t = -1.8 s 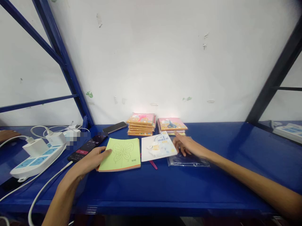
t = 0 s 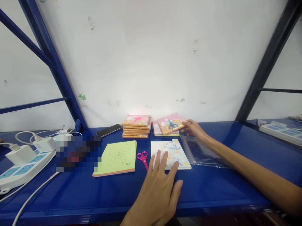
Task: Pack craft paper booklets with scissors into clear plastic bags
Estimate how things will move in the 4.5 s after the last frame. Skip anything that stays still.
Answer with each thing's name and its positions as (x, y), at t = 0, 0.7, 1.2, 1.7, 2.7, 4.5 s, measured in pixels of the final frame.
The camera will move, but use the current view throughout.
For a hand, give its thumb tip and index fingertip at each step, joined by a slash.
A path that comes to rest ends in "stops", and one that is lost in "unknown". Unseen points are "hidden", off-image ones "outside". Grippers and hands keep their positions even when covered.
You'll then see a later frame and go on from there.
pink paper stack with ambulance outline: (171, 124) (165, 149) (166, 151) (154, 146) (137, 142) (115, 148)
orange rabbit cover card: (174, 126) (172, 151) (174, 153) (163, 146) (147, 141) (177, 131)
blue scissors: (172, 124) (172, 145) (173, 147) (160, 141) (145, 136) (154, 141)
clear plastic bag: (172, 124) (166, 149) (167, 151) (169, 145) (159, 123) (159, 123)
left hand: (181, 183)/(180, 162) (139, 148)/(142, 142) (148, 151)/(149, 157) (142, 149)/(143, 150) (124, 146)/(128, 141) (103, 148)/(111, 142)
right hand: (181, 122)/(183, 123) (174, 129)/(174, 135) (172, 130)/(172, 136) (167, 139)/(162, 139) (181, 118)/(178, 128) (183, 120)/(179, 124)

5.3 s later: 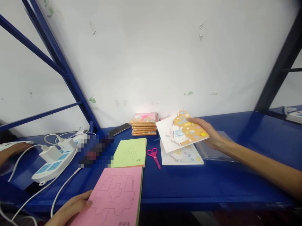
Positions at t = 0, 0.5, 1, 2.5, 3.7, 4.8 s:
pink paper stack with ambulance outline: (115, 195) (122, 184) stops
orange rabbit cover card: (187, 129) (188, 131) (201, 155) stops
left hand: (97, 195)/(105, 184) (112, 188)/(111, 179) unknown

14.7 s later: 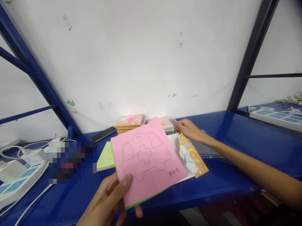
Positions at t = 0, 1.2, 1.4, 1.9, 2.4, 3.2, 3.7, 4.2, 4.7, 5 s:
pink paper stack with ambulance outline: (145, 161) (159, 151) (164, 152) (173, 156) (167, 148) (165, 157) (166, 158) (164, 158) (149, 150) (108, 141)
orange rabbit cover card: (189, 156) (192, 147) (190, 152) (192, 155) (182, 149) (177, 160) (174, 159) (175, 160) (161, 149) (125, 137)
left hand: (137, 173)/(143, 172) (149, 158)/(155, 162) (156, 159)/(159, 166) (165, 168)/(160, 181) (159, 161)/(157, 172) (160, 164)/(152, 153) (162, 161)/(151, 151) (166, 159)/(154, 148) (150, 154)/(142, 147) (119, 144)/(108, 133)
right hand: (172, 120)/(180, 133) (176, 115)/(187, 125) (177, 114)/(186, 125) (185, 109)/(186, 123) (186, 111)/(181, 124) (188, 127)/(178, 136) (175, 149)/(170, 144) (168, 148)/(169, 140) (181, 120)/(175, 126) (172, 124)/(179, 132)

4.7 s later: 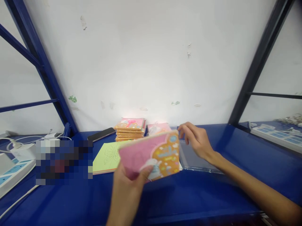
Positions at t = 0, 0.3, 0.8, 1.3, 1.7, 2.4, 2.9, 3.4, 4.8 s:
pink paper stack with ambulance outline: (150, 157) (109, 142) (120, 147) (111, 145) (109, 143) (116, 146) (117, 147) (118, 147) (121, 150)
orange rabbit cover card: (163, 157) (127, 141) (137, 145) (127, 140) (123, 138) (129, 141) (130, 144) (130, 145) (131, 149)
clear plastic bag: (161, 128) (161, 128) (162, 124) (164, 129) (166, 129) (160, 129) (164, 130) (164, 130) (166, 140)
left hand: (153, 161)/(143, 153) (121, 147)/(110, 134) (127, 150)/(117, 138) (119, 147)/(105, 136) (117, 145)/(102, 136) (121, 148)/(113, 137) (122, 149)/(110, 135) (122, 150)/(110, 136) (122, 151)/(114, 139)
right hand: (185, 129)/(179, 134) (175, 132)/(180, 140) (179, 129)/(180, 132) (188, 138)/(189, 139) (188, 139)/(188, 140) (177, 140)/(175, 137) (178, 139)/(176, 135) (178, 139)/(176, 135) (172, 149)/(164, 135)

